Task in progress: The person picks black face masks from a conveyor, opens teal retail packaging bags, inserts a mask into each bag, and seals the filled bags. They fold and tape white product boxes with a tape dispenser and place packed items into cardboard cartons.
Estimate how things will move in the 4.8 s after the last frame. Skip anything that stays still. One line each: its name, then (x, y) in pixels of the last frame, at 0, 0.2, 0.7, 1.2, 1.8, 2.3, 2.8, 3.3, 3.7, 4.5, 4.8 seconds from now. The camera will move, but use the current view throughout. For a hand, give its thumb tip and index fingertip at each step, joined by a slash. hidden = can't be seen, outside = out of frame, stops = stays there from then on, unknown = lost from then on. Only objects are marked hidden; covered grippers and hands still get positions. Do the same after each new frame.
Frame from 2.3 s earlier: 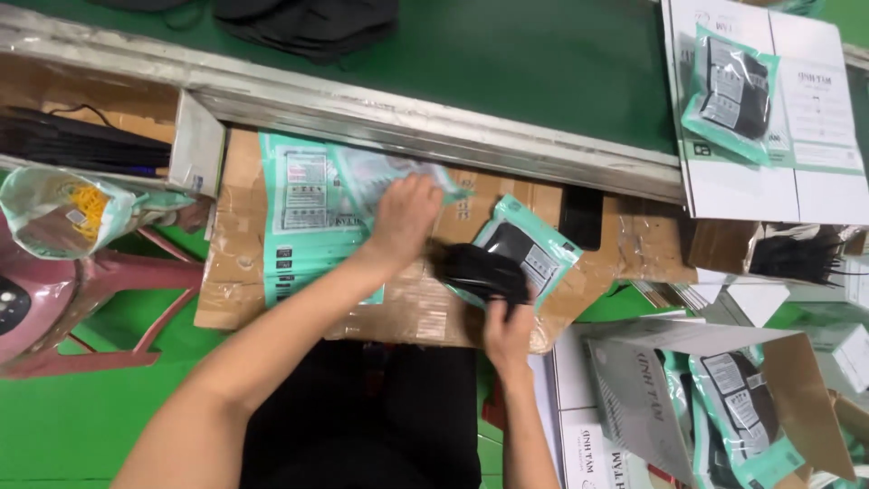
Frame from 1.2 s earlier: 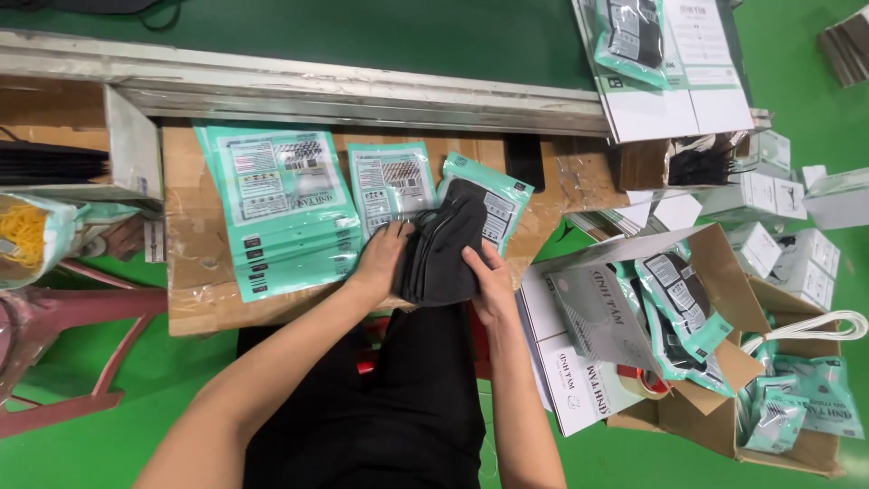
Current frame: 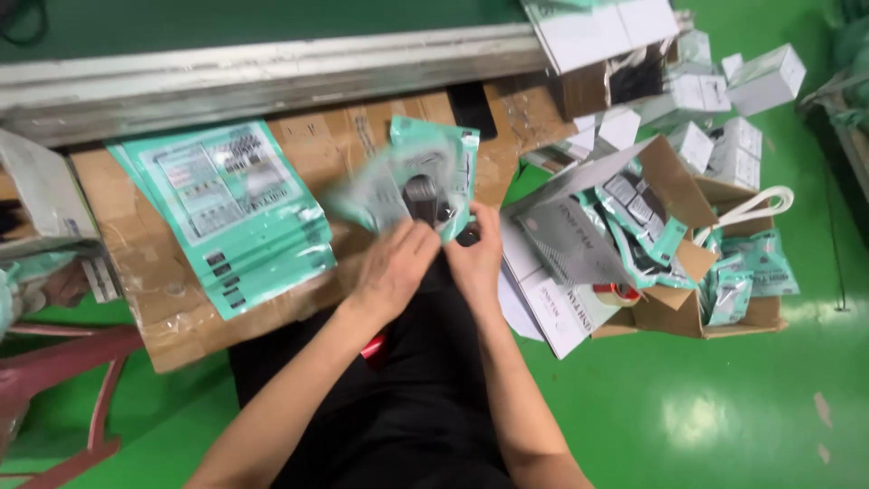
stack of black face masks: (434, 224) (439, 266) (426, 226) (419, 233) (434, 249) (370, 204) (342, 173) stops
teal retail mask bag: (401, 183) (456, 171) (389, 156) (422, 224) (455, 232) (390, 184) (381, 159) stops
white printed product box: (611, 228) (611, 228) (611, 228) (611, 228) (611, 228) (611, 228) (611, 228) (611, 228) (611, 228) (657, 243) (637, 237)
pile of filled teal bags: (635, 228) (635, 228) (635, 228) (635, 228) (635, 228) (635, 228) (663, 221) (642, 218) (657, 219) (662, 251) (635, 233)
left hand: (416, 246)/(423, 237) (403, 242)/(377, 210) (401, 228)/(395, 220) (490, 238)/(490, 215) (460, 174)/(461, 171) (432, 146)/(421, 112) (641, 208)/(665, 175) (613, 241)/(649, 227) (644, 180)/(679, 160) (642, 276)/(669, 266) (622, 274)/(634, 265)
right hand: (443, 227)/(457, 211) (456, 238)/(464, 218) (452, 257)/(446, 254) (497, 240)/(500, 222) (548, 188)/(546, 185) (569, 218)/(607, 183) (634, 279)/(641, 223) (639, 263)/(674, 235) (623, 248)/(647, 203) (653, 289)/(730, 288) (655, 287)/(665, 272)

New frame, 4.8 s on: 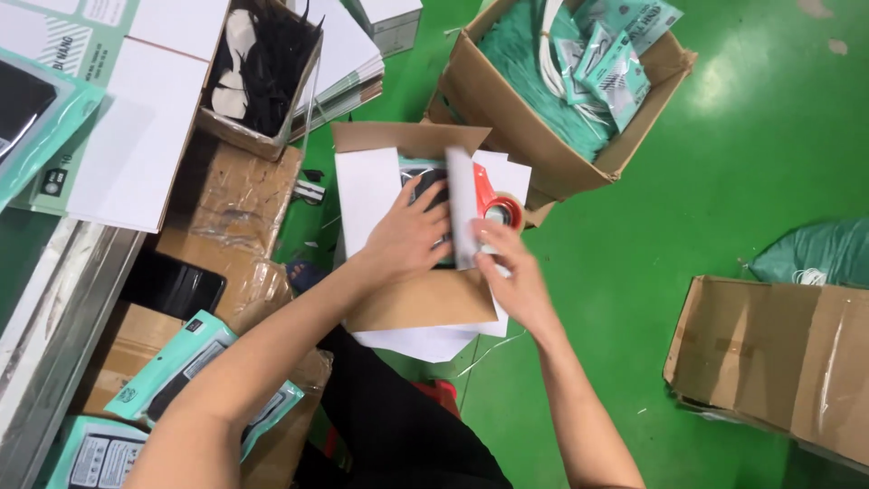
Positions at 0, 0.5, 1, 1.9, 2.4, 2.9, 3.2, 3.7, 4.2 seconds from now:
white printed product box: (418, 224) (423, 230) (395, 240) (395, 240) (397, 242) (390, 242) (374, 248) (344, 258) (336, 264)
red tape dispenser: (497, 206) (497, 206) (497, 206) (497, 206) (478, 188) (504, 196) (462, 225) (412, 243) (368, 249)
thin black fabric scrap: hidden hidden hidden (327, 150) (403, 260) stops
left hand: (450, 252)/(457, 221) (455, 265)/(469, 209) (361, 281)/(296, 215) (357, 241)/(339, 204) (359, 239)/(351, 209) (352, 237)/(344, 208) (356, 238)/(339, 211) (300, 235)/(298, 249) (314, 271)/(248, 220)
right hand: (480, 260)/(479, 227) (476, 139)/(463, 128) (409, 210)/(410, 184) (361, 106)/(369, 116) (478, 199)/(493, 184) (546, 179)/(519, 175) (497, 214)/(485, 221) (435, 230)/(437, 230) (373, 228)/(389, 232)

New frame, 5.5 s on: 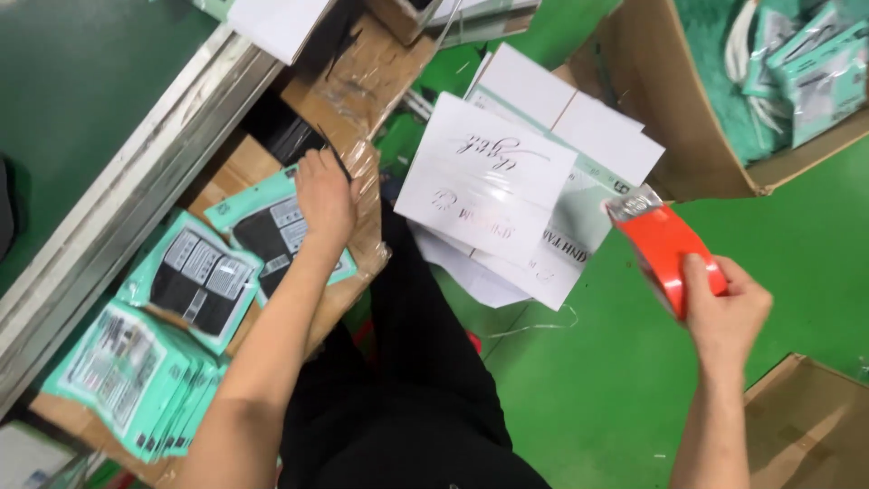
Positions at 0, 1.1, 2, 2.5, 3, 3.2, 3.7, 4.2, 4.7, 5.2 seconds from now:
white printed product box: (485, 179) (485, 179) (448, 167) (472, 172) outside outside hidden hidden hidden hidden
red tape dispenser: (665, 251) (542, 251) (622, 246) (573, 244) (739, 96) (572, 195) (587, 209) (566, 147) hidden hidden
white printed product box: (577, 149) (577, 149) (577, 149) (577, 149) (577, 149) (530, 176) (537, 151) (524, 121) (476, 177) (525, 184)
black fabric scrap: (334, 153) (441, 148) (441, 148) (458, 145) hidden hidden hidden hidden hidden hidden
left hand: (351, 176)/(330, 157) (472, 188)/(465, 204) (509, 241)/(538, 187) (457, 183)/(443, 133) outside (465, 141)/(459, 126) (498, 131)/(490, 113) (483, 266)/(480, 206) (477, 51)/(456, 22) (462, 212)/(484, 201)
right hand: (686, 259)/(690, 257) (586, 272)/(585, 247) (636, 258)/(640, 247) (577, 240)/(595, 239) (783, 121)/(755, 96) (612, 200)/(594, 179) (631, 218)/(608, 202) (584, 190)/(584, 143) (534, 215)/(519, 165) (570, 177)/(583, 137)

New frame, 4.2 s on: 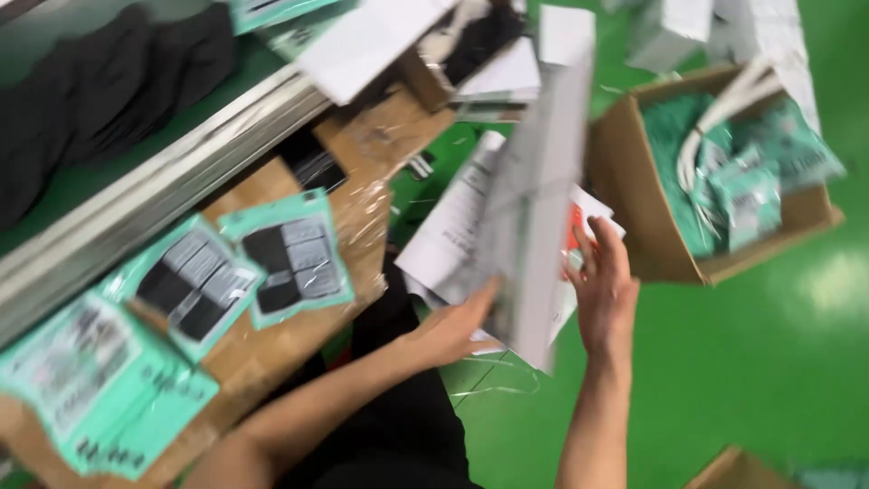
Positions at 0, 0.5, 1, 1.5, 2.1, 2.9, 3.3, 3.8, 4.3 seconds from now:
red tape dispenser: (576, 234) hidden hidden hidden (674, 235) (572, 266) (495, 248) (500, 245) (629, 349)
white printed product box: (536, 204) (494, 249) (535, 260) (528, 258) (538, 254) (474, 245) (472, 248) (493, 259) (532, 266)
left hand: (485, 332)/(489, 274) (510, 143)/(493, 115) (479, 280)/(498, 272) (484, 248)/(473, 190) (481, 239)/(500, 218) (490, 209)/(484, 219) (419, 225)/(406, 221) (446, 282)/(450, 185) (511, 316)/(562, 316)
right hand: (592, 275)/(590, 232) (550, 293)/(534, 244) (574, 260)/(589, 227) (612, 262)/(600, 264) (698, 266)/(679, 248) (616, 270)/(605, 263) (522, 234)/(524, 244) (538, 248)/(551, 261) (639, 356)/(654, 354)

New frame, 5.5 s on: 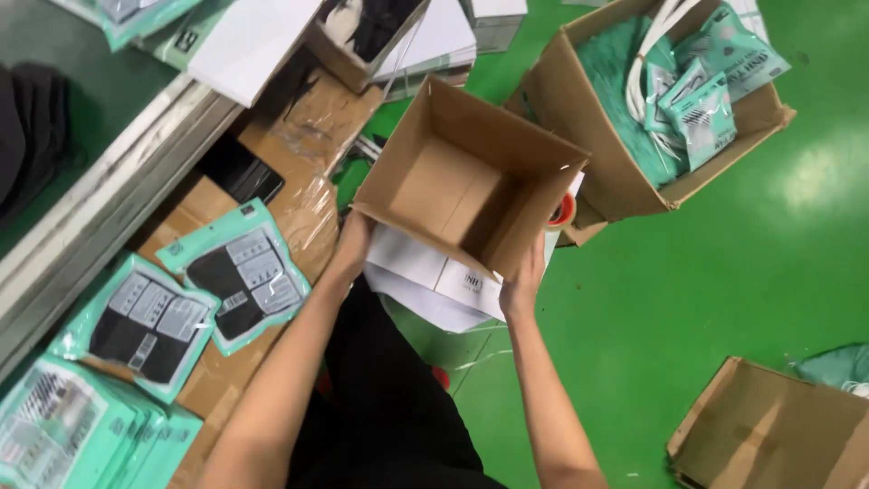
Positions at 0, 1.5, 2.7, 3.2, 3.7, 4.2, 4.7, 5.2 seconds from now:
white printed product box: (468, 179) (440, 177) stops
stack of black face masks: hidden outside (231, 323) (232, 318) (102, 461) (162, 452) (115, 456) (135, 424)
teal retail mask bag: hidden hidden (42, 469) (55, 473) outside outside outside outside
left hand: (360, 199)/(378, 194) outside (245, 377)/(141, 381) (97, 488)/(80, 488) outside outside outside outside
right hand: (528, 238)/(530, 213) (230, 318)/(176, 294) (273, 355)/(249, 310) (238, 327)/(225, 303) (81, 452)/(70, 443) (122, 450)/(115, 436) (161, 478)/(165, 472) outside/(171, 487)

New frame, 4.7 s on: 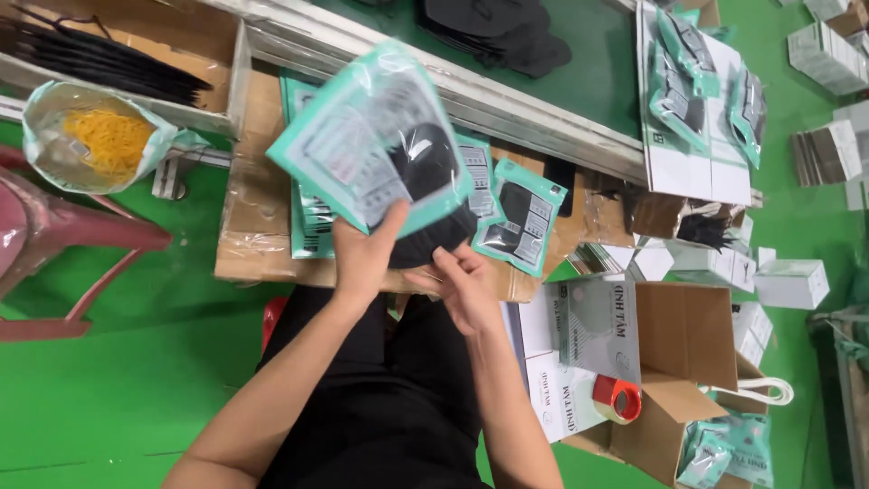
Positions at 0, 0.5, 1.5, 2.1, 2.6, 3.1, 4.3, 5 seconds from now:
stack of black face masks: (432, 197) (459, 204) (510, 216) (515, 186) (521, 148) (521, 148) hidden hidden
teal retail mask bag: (373, 143) (464, 255) (522, 208) (524, 178) (526, 140) (526, 140) hidden hidden
stack of empty teal bags: (310, 204) (310, 204) (310, 204) (378, 158) (340, 172) (414, 143) stops
bunch of filled teal bags: (699, 84) (699, 84) (699, 84) (699, 84) (699, 84) (699, 84) (505, 227) (606, 272)
left hand: (412, 217)/(405, 206) (500, 261)/(509, 235) (384, 167)/(356, 138) (362, 176)/(354, 158) (303, 184)/(286, 156) (476, 84)/(477, 11) (483, 196)/(480, 180) (576, 296)/(603, 211)
right hand: (451, 245)/(456, 246) (497, 285)/(507, 271) (543, 194)/(557, 180) (433, 120)/(426, 108) (256, 123)/(234, 69) (633, 217)/(638, 212) (535, 227)/(551, 216) (597, 284)/(615, 274)

